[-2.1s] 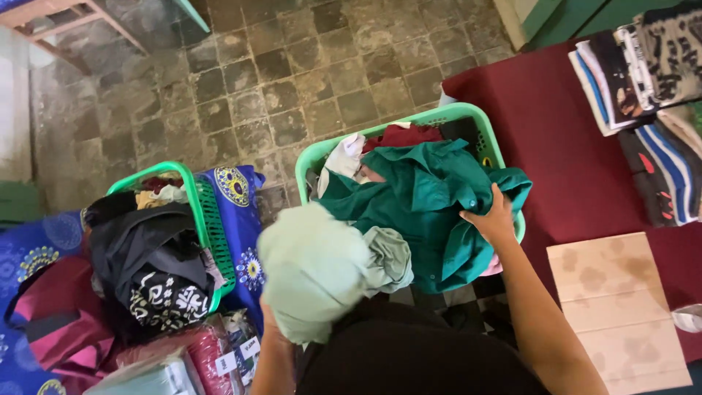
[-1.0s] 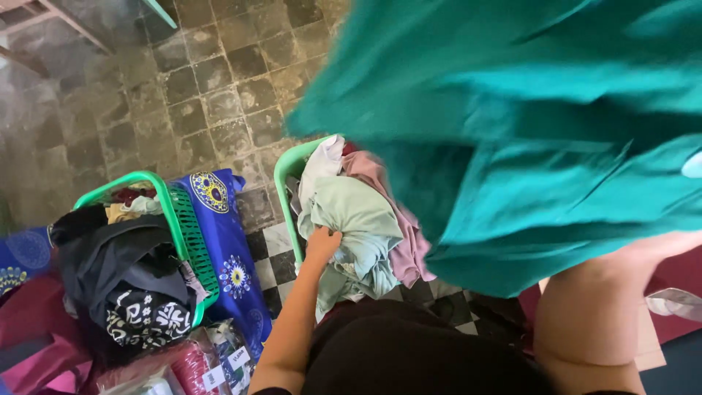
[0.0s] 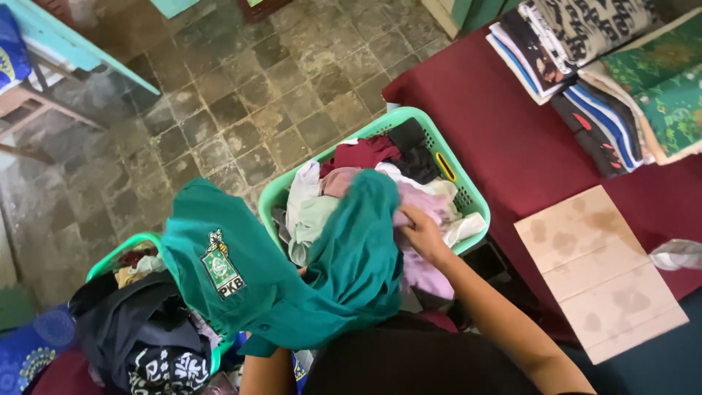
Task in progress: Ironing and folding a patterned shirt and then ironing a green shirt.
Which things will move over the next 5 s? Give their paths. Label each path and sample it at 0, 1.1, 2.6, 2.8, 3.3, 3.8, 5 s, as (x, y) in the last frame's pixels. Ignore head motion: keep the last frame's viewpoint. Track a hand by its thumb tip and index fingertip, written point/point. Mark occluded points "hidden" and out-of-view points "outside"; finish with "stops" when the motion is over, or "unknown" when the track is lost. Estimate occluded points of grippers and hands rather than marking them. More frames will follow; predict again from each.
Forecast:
green shirt: (302, 280) (680, 356) outside stops
dusty pink garment: (417, 225) (402, 160) stops
left hand: (311, 261)/(311, 251) (606, 266)/(624, 260) (600, 341)/(601, 324) (603, 345)/(600, 325) (607, 344)/(601, 324) (572, 348)/(570, 337) outside
right hand: (403, 228)/(398, 209) outside outside outside outside outside outside

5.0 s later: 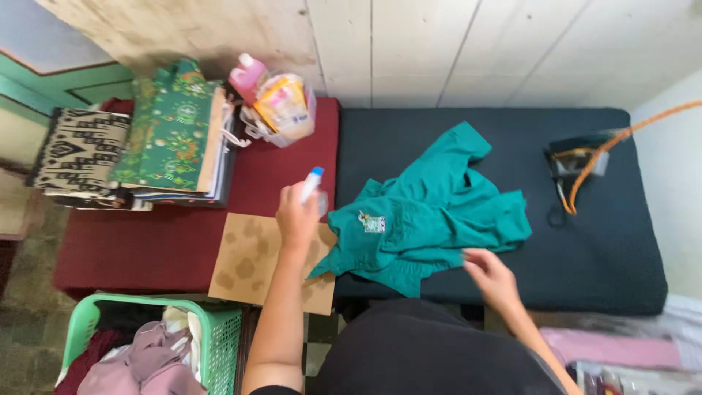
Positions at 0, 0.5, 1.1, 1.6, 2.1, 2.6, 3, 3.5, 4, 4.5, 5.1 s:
green shirt: (428, 219) (428, 219) (428, 219) (429, 218) (405, 235) (490, 46) (443, 181) (505, 112) (457, 142) (438, 187) (455, 169)
clear spray bottle with white and blue nozzle: (311, 192) (444, 263) (468, 283) (468, 266) (513, 235) outside (526, 295) (540, 280) (533, 289) (470, 278) (508, 260)
left hand: (316, 196)/(309, 187) (426, 248)/(440, 230) (389, 242)/(375, 219) (387, 279)/(386, 244) (357, 258)/(367, 218) (341, 134)/(314, 111) (305, 158)/(355, 146) outside (322, 191)/(334, 167) (326, 252)/(334, 245) (342, 172)/(350, 180)
right hand: (468, 265)/(467, 253) (437, 285)/(427, 240) (454, 295)/(438, 259) (455, 274)/(449, 248) (503, 246)/(490, 216) outside (515, 314)/(513, 287) (525, 281)/(544, 250) (515, 281)/(518, 259) (453, 275)/(458, 267) (494, 238)/(501, 233)

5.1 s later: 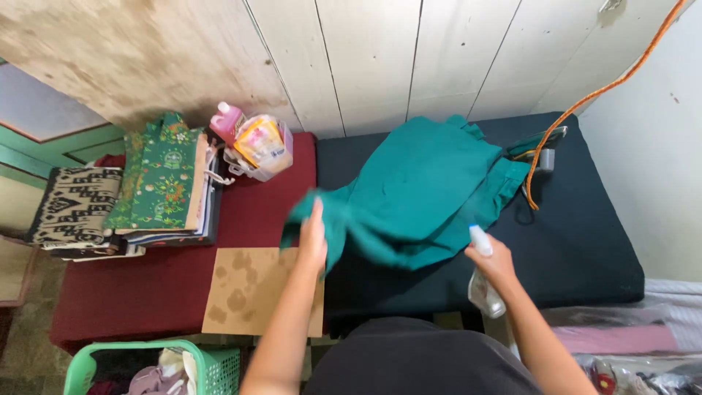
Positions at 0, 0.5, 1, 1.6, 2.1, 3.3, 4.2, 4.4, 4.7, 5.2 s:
green shirt: (422, 189) (404, 149) (398, 211) (403, 207) (446, 150) (404, 171) (421, 149) (346, 155) (322, 184) (367, 230)
clear spray bottle with white and blue nozzle: (484, 269) (504, 267) (445, 287) (467, 240) (491, 286) (431, 280) (421, 265) (434, 270) (432, 273) (392, 262)
left hand: (317, 202)/(325, 208) (341, 227)/(346, 214) (357, 326)/(355, 316) (356, 323)/(347, 333) (428, 115)/(444, 114) (309, 69)/(345, 60) (332, 33)/(375, 21) (218, 51)/(255, 40) (230, 118)/(231, 96) (342, 277)/(344, 266)
right hand: (467, 249)/(473, 243) (487, 254)/(492, 240) (427, 277)/(432, 268) (448, 221)/(459, 214) (473, 273)/(478, 261) (417, 274)/(421, 265) (409, 263)/(413, 250) (422, 267)/(424, 256) (421, 269)/(421, 258) (386, 261)/(389, 249)

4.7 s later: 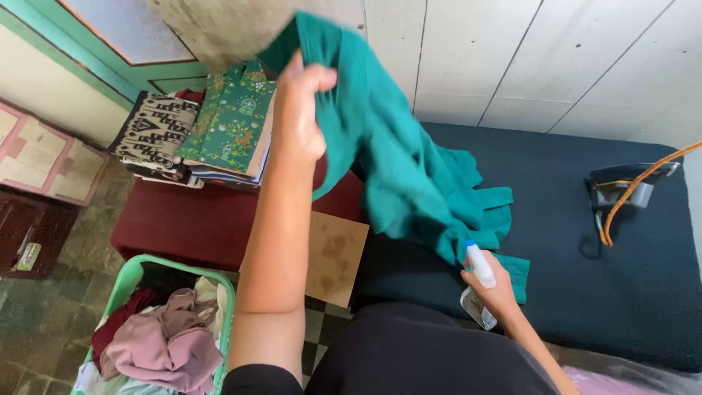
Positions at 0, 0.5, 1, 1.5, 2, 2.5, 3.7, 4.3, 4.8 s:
green shirt: (395, 165) (417, 217) (398, 227) (398, 227) (408, 225) (399, 218) (471, 180) (380, 124) (434, 235)
clear spray bottle with white and blue nozzle: (480, 283) (450, 260) (355, 247) (210, 235) (220, 234) stops
left hand: (325, 77)/(331, 53) (380, 256)/(385, 246) (366, 269)/(346, 242) (232, 236)/(215, 232) (236, 248)/(209, 240) (351, 261)/(351, 243) (426, 69)/(419, 82) outside (473, 101)/(459, 91)
right hand: (464, 272)/(468, 261) (431, 254)/(437, 243) (334, 257)/(343, 225) (359, 274)/(361, 249) (366, 283)/(371, 270) (352, 220)/(358, 211) (575, 197)/(592, 199) (599, 167)/(623, 149) (582, 217)/(574, 226)

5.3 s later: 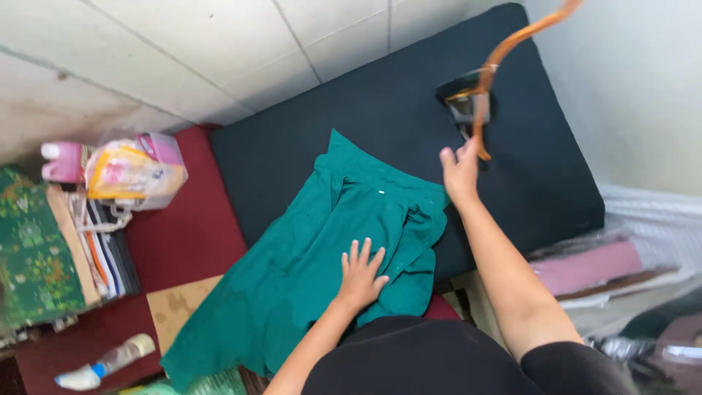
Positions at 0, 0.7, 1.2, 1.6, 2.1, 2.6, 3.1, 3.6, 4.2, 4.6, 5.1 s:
iron with orange cord: (467, 104) (437, 170) (421, 203) (422, 200) (427, 200) (426, 200) (429, 199) (429, 197) (431, 196) (432, 195) (420, 198)
left hand: (384, 280)/(379, 249) (312, 241)/(282, 224) (317, 243)/(284, 226) (316, 241)/(284, 224) stops
right hand: (444, 152)/(472, 135) (445, 168)/(459, 156) (435, 213)/(428, 191) (433, 210)/(434, 182) (437, 213)/(438, 181) (431, 212)/(441, 182) (434, 208)/(442, 177) (436, 210)/(445, 189) (438, 207)/(447, 183) (447, 212)/(444, 181) (437, 210)/(433, 190)

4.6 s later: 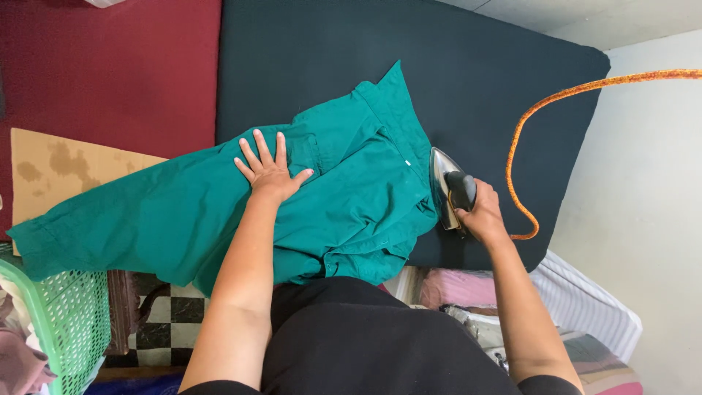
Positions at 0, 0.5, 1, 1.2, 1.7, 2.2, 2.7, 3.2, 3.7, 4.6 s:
iron with orange cord: (453, 188) (443, 185) (442, 185) (443, 186) (443, 185) (443, 182) (444, 181) (445, 181) (444, 180) (439, 160)
left hand: (312, 171)/(279, 133) (312, 170)/(279, 132) (310, 171)/(278, 133) (310, 171)/(279, 133) (311, 170)/(278, 132) (311, 170)/(278, 131) (312, 169)/(278, 130) (312, 169)/(279, 131) (312, 168)/(278, 129) (340, 104)/(333, 102)
right hand: (457, 211)/(472, 180) (452, 204)/(461, 185) (444, 197)/(465, 184) (449, 199)/(465, 177) (449, 208)/(464, 183) (448, 199)/(465, 177) (448, 196)/(464, 175) (453, 192)/(464, 172) (449, 199)/(460, 174) (445, 173)/(456, 163)

